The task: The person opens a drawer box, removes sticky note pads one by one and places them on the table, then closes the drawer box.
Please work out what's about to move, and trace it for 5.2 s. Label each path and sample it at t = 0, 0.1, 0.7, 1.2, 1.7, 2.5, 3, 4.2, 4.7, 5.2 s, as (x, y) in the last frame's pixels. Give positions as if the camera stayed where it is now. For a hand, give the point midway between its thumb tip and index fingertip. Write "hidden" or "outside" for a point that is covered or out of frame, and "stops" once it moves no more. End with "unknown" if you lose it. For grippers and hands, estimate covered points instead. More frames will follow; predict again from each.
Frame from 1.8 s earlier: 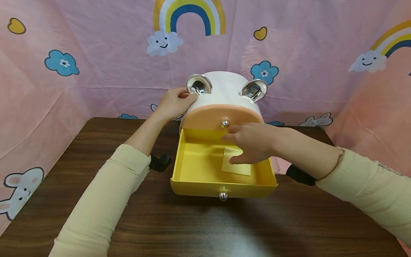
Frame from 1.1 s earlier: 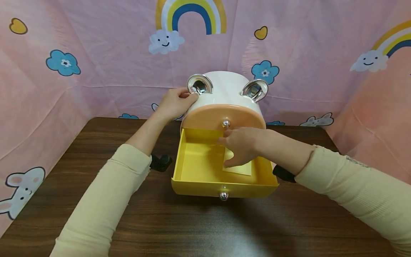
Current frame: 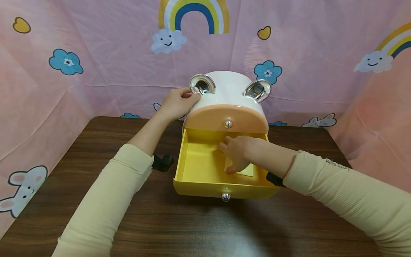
yellow sticky note pad: (241, 170) (241, 170) (241, 168) (241, 168) (235, 164) (236, 161) (235, 162) (268, 155) (285, 149) (296, 148)
right hand: (218, 161) (218, 161) (220, 162) (218, 162) (215, 161) (214, 161) (218, 161) (245, 154) (260, 149) (273, 149)

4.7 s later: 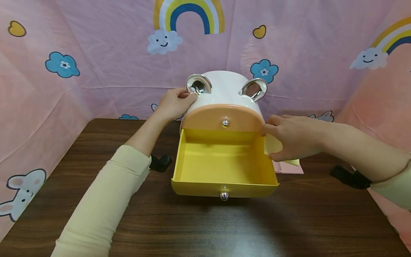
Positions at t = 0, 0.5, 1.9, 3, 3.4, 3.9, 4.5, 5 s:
yellow sticky note pad: (278, 148) hidden (306, 163) (312, 166) stops
right hand: (257, 148) (270, 147) (281, 153) (289, 154) (293, 153) (296, 154) (297, 154) (300, 155)

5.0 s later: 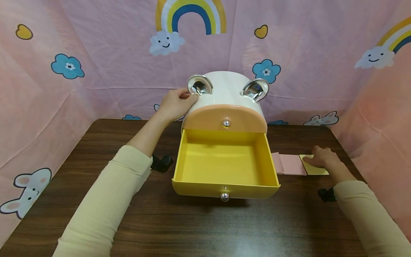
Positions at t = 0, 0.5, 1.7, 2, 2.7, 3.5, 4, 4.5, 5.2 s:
right hand: (304, 156) (303, 155) (300, 149) (296, 149) (286, 145) (276, 145) (262, 151) (238, 172) (219, 200)

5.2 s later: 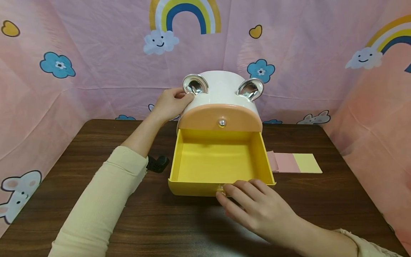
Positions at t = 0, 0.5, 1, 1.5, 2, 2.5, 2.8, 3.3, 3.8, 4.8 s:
yellow drawer: (222, 165) (222, 165) (221, 166) (222, 166) (222, 161) (221, 156) (221, 153) (221, 151) (221, 148) (220, 141)
right hand: (216, 199) (213, 200) (211, 198) (213, 196) (213, 188) (212, 176) (213, 170) (214, 162) (214, 155) (212, 143)

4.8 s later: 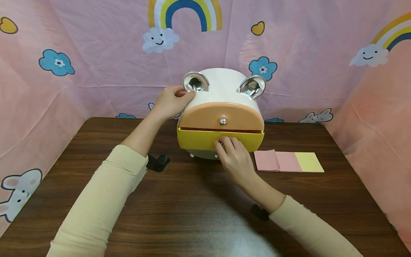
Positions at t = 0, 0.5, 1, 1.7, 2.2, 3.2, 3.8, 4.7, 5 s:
right hand: (212, 142) (212, 138) (212, 138) (212, 144) (212, 154) (208, 156) (208, 155) (209, 159) (209, 165)

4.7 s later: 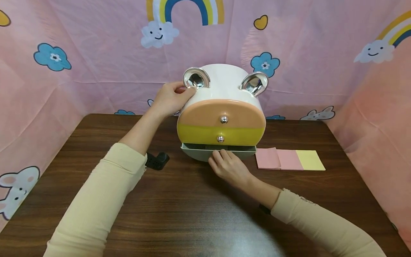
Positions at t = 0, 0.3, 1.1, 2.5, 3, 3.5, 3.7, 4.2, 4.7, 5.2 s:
gray-green drawer: (216, 152) (217, 156) (219, 166) (220, 175) stops
right hand: (210, 158) (210, 164) (211, 177) (212, 203) (213, 205) (212, 208) (211, 209) (209, 208) (210, 201) (206, 200)

